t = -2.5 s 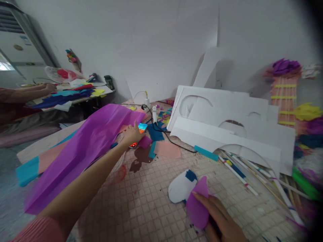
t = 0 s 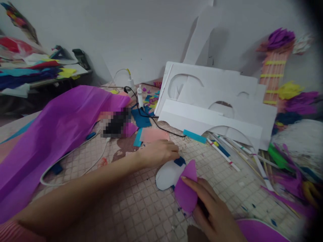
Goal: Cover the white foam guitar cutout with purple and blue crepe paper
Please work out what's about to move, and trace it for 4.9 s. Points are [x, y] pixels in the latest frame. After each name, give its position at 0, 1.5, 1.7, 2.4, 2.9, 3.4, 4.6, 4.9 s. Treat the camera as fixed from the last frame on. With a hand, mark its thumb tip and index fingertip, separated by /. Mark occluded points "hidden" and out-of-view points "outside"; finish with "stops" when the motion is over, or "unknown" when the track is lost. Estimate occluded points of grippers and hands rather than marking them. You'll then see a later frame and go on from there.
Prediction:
purple guitar-shaped crepe paper: [186, 191] [175, 178] [175, 178] [173, 177] [197, 202] [198, 203] outside outside
left hand: [176, 159]/[177, 160] [175, 158]/[175, 155] [174, 156]/[174, 154] [171, 166]/[175, 155] [175, 201]/[198, 196] [173, 203]/[195, 198] [166, 168]/[174, 157] [164, 176]/[174, 169]
right hand: [197, 202]/[184, 180] [189, 203]/[176, 182] [189, 202]/[176, 183] [188, 201]/[177, 182] [210, 177]/[203, 171] [212, 176]/[202, 171] [231, 179]/[211, 170] [268, 184]/[242, 173]

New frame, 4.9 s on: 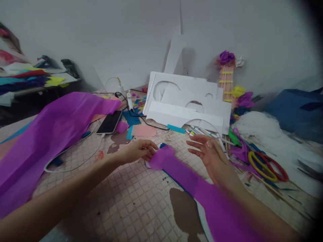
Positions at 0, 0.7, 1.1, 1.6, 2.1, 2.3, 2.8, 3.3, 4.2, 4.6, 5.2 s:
purple guitar-shaped crepe paper: [202, 191] [203, 188] [203, 188] [207, 195] [212, 204] [211, 204] [226, 208] [220, 207] [212, 203] [187, 190] [187, 189]
white foam guitar cutout with blue neck: [181, 186] [181, 186] [181, 186] [181, 186] [181, 186] [181, 186] [181, 186] [181, 186] [192, 196] [164, 169] [156, 145]
left hand: [151, 155]/[158, 150] [160, 159]/[162, 150] [158, 154]/[161, 149] [154, 153]/[158, 153] [152, 154]/[156, 147] [152, 152]/[154, 150] [165, 143]/[162, 143] [166, 144]/[160, 143] [156, 163]/[162, 141] [154, 138]/[159, 127] [161, 167]/[174, 161]
right hand: [207, 141]/[196, 139] [204, 142]/[192, 142] [204, 141]/[193, 141] [222, 132]/[209, 133] outside/[255, 215] outside/[254, 240] outside outside [271, 239]/[265, 216] unknown

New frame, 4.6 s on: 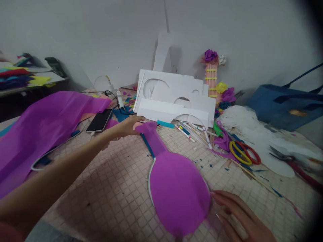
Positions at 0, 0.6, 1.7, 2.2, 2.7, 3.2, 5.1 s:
white foam guitar cutout with blue neck: [153, 161] [145, 140] [145, 140] [145, 140] [145, 140] [145, 140] [169, 220]
left hand: [142, 133]/[148, 123] [149, 159]/[161, 153] [144, 163]/[160, 157] [143, 163]/[159, 157] [142, 161]/[160, 157] [138, 150]/[151, 143] [145, 122]/[146, 119]

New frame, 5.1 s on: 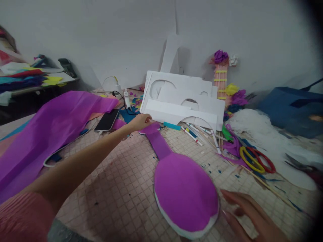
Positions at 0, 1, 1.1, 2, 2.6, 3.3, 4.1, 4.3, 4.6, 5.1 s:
purple guitar-shaped crepe paper: [178, 177] [179, 178] [179, 179] [197, 177] [193, 172] [194, 175] [192, 174] stops
white foam guitar cutout with blue neck: [174, 225] [160, 174] [160, 175] [176, 174] [171, 172] stops
left hand: [152, 123]/[153, 120] [148, 129]/[147, 130] [146, 130]/[144, 132] [146, 143]/[144, 141] [144, 128]/[149, 126] [154, 161]/[163, 150] [142, 148]/[148, 137] [141, 147]/[147, 140] [140, 156]/[147, 148] [139, 153]/[146, 143]

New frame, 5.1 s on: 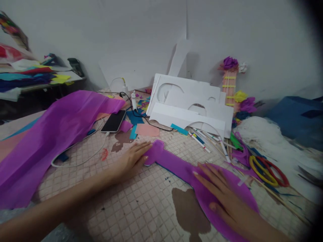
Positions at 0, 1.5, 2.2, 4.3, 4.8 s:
purple guitar-shaped crepe paper: [200, 183] [193, 168] [195, 170] [172, 157] [171, 157]
white hot glue gun: [134, 101] [134, 101] [134, 101] hidden [121, 72]
left hand: [147, 157]/[154, 147] [146, 146]/[148, 143] [146, 158]/[150, 145] unknown
right hand: [204, 204]/[194, 176] [163, 159]/[157, 160] [163, 158]/[158, 159] [170, 156]/[168, 146] [170, 158]/[167, 147]

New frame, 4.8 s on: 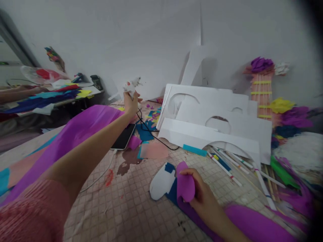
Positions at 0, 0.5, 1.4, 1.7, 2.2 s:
white hot glue gun: [131, 87] [98, 48] [138, 119] [144, 131] [146, 135]
left hand: [135, 93]/[134, 92] [110, 66]/[106, 67] unknown

